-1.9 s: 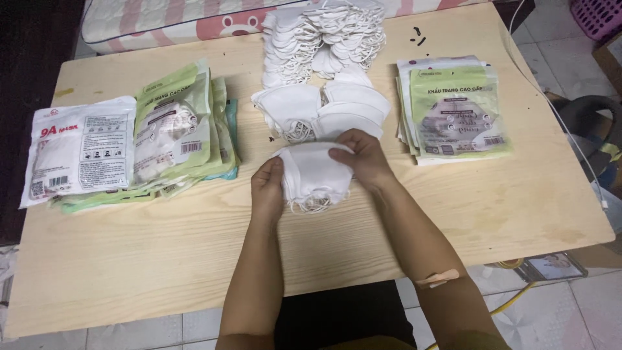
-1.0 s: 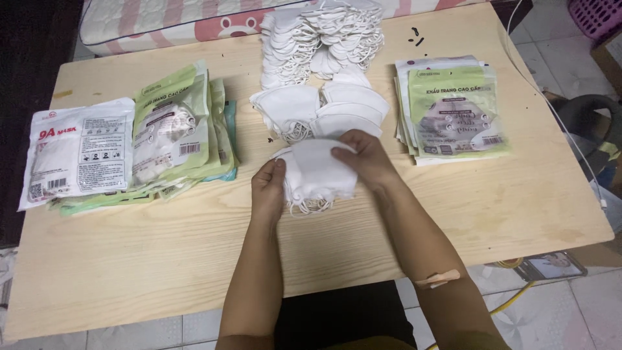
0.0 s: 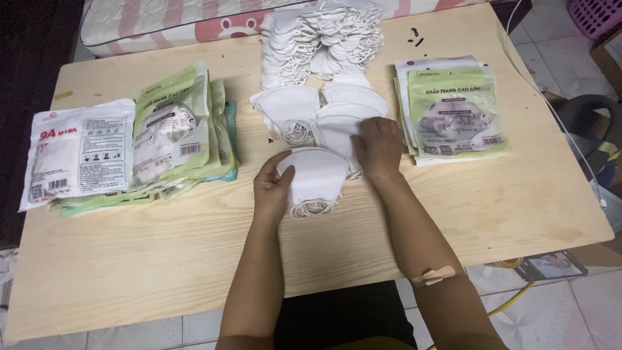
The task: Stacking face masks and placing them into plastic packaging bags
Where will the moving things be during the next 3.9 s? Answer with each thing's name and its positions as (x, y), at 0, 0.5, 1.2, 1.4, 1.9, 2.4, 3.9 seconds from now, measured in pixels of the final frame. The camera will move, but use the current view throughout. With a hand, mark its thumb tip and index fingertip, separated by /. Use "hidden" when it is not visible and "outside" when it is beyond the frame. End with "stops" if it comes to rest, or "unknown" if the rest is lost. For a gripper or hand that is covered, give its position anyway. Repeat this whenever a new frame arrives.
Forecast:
white folded face mask: (342, 136) (340, 147) (314, 174) (314, 174) hidden hidden hidden
white folded face mask: hidden hidden (338, 134) (338, 136) (351, 133) (314, 173) hidden
left hand: (286, 169)/(282, 156) (291, 169)/(296, 160) stops
right hand: (355, 139)/(362, 126) (352, 136)/(361, 126) (352, 138)/(362, 113) (354, 140)/(362, 122) (376, 119)/(383, 117) (325, 157)/(329, 151) (355, 141)/(362, 124)

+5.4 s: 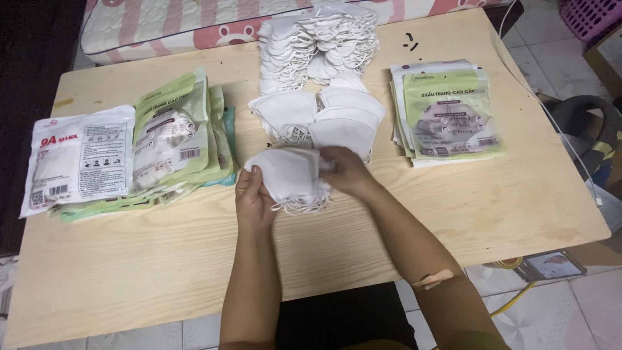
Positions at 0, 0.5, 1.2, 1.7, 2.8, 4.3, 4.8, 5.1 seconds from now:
stack of white face masks: (290, 177) (284, 179) (301, 175) (308, 177) (299, 177) (305, 178) stops
white folded face mask: hidden hidden (345, 129) (310, 172) hidden hidden hidden hidden
white folded face mask: hidden hidden hidden (343, 131) (339, 144) (306, 174) hidden hidden
left hand: (257, 165)/(259, 154) (247, 168)/(252, 158) (275, 165)/(278, 160) stops
right hand: (310, 178)/(313, 152) (304, 188)/(305, 156) (366, 123)/(368, 118) (321, 162)/(323, 155) (352, 133)/(360, 124) (324, 155)/(322, 150) (351, 141)/(360, 116) (356, 128)/(359, 124)

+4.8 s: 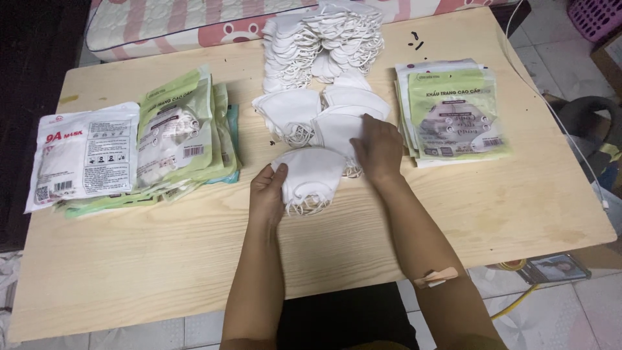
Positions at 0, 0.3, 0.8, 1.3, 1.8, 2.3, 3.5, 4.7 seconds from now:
stack of white face masks: (310, 177) (309, 177) (303, 181) (310, 180) (305, 186) (311, 181) (312, 179) (300, 186)
white folded face mask: (340, 132) (343, 134) (340, 149) (313, 172) (330, 155) (313, 177) hidden hidden
left hand: (285, 163)/(287, 157) (284, 163)/(287, 156) (282, 163)/(285, 158) (282, 161)/(289, 157) (285, 164)/(288, 157) (291, 166)/(291, 157) (291, 165)/(291, 157) (279, 167)/(266, 154)
right hand: (355, 140)/(365, 115) (360, 127)/(364, 123) (364, 129)/(373, 124) (327, 154)/(330, 146) (347, 137)/(352, 130) (324, 160)/(325, 152) (380, 123)/(380, 118) (319, 182)/(308, 154)

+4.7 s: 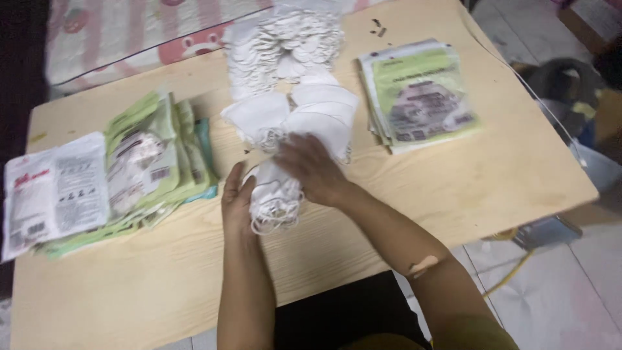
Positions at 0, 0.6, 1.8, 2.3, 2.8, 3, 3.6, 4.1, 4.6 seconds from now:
stack of white face masks: (274, 192) (261, 176) (266, 184) (270, 178) (287, 172) (273, 178) (273, 200) stops
left hand: (252, 176)/(239, 165) (221, 177)/(240, 165) (225, 180)/(242, 167) (270, 211)/(256, 179) (270, 181)/(256, 161) (249, 186)/(240, 157) (243, 169)/(262, 183) (243, 168)/(270, 175) (246, 163)/(273, 171)
right hand: (289, 186)/(276, 160) (277, 190)/(277, 157) (288, 191)/(288, 182) (301, 177)/(286, 145) (299, 170)/(300, 158) (286, 188)/(288, 177) (284, 206)/(281, 188) (285, 193)/(276, 190) (283, 197)/(274, 166)

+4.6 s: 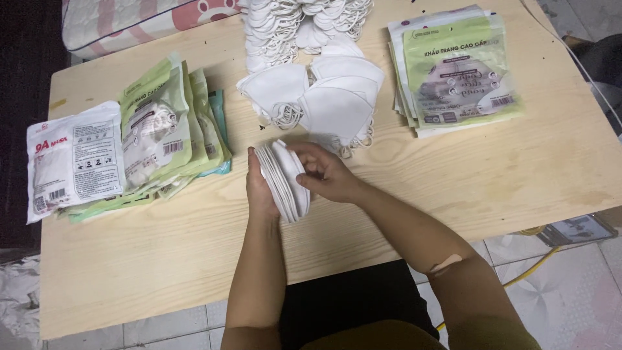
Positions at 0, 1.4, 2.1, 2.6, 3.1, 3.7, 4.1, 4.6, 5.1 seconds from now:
stack of white face masks: (283, 182) (285, 180) (287, 180) (289, 180) (289, 181) (289, 181) (289, 180) (263, 184) (255, 191)
white folded face mask: (335, 114) (335, 114) (335, 114) (335, 114) (335, 114) (335, 114) (335, 114) (332, 113) (313, 138)
left hand: (258, 139)/(287, 149) (253, 146)/(274, 159) (253, 143)/(276, 155) (254, 144)/(279, 150) (256, 147)/(277, 153) (256, 148)/(278, 154) (256, 150)/(277, 157) (254, 151)/(262, 170) (252, 159)/(260, 163)
right hand: (295, 176)/(287, 143) (297, 170)/(284, 156) (292, 171)/(279, 152) (295, 176)/(285, 156) (294, 176)/(284, 152) (294, 176)/(286, 153) (296, 174)/(290, 138) (351, 117)/(356, 86) (341, 130)/(332, 140)

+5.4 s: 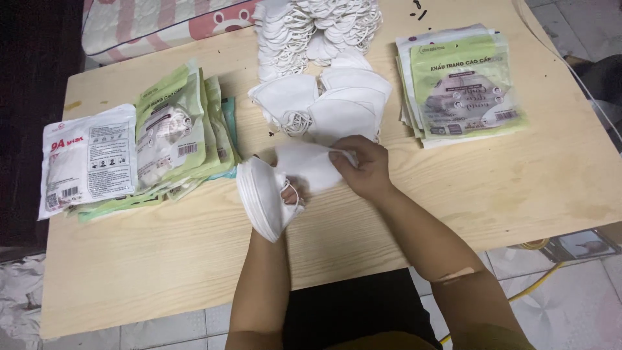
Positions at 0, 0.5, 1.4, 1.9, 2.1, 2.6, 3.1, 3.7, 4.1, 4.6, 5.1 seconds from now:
stack of white face masks: (264, 197) (276, 186) (294, 160) (303, 165) (306, 169) (307, 167) (311, 168) (310, 165) (335, 134) (336, 148) (342, 166)
green plastic mask bag: (465, 87) (465, 87) (465, 87) (465, 87) (465, 87) (465, 87) (465, 87) (471, 112) (310, 222) (255, 234) (235, 248)
white folded face mask: (311, 165) (298, 169) hidden hidden hidden hidden hidden hidden hidden hidden hidden
left hand: (260, 156)/(277, 154) (253, 155)/(282, 144) (282, 166)/(235, 147) (304, 181)/(287, 150) (304, 186)/(273, 138) (305, 183)/(271, 143) (450, 155)/(456, 135) (425, 132)/(436, 121) (250, 225)/(263, 221) (305, 213)/(287, 191) (274, 243)/(268, 226)
right hand: (335, 158)/(334, 149) (312, 174)/(313, 167) (314, 156)/(318, 141) (319, 178)/(315, 134) (312, 178)/(309, 130) (315, 181)/(315, 167) (343, 158)/(344, 138) (367, 129)/(370, 115) (337, 142)/(341, 132) (328, 163)/(335, 143) (337, 177)/(343, 151)

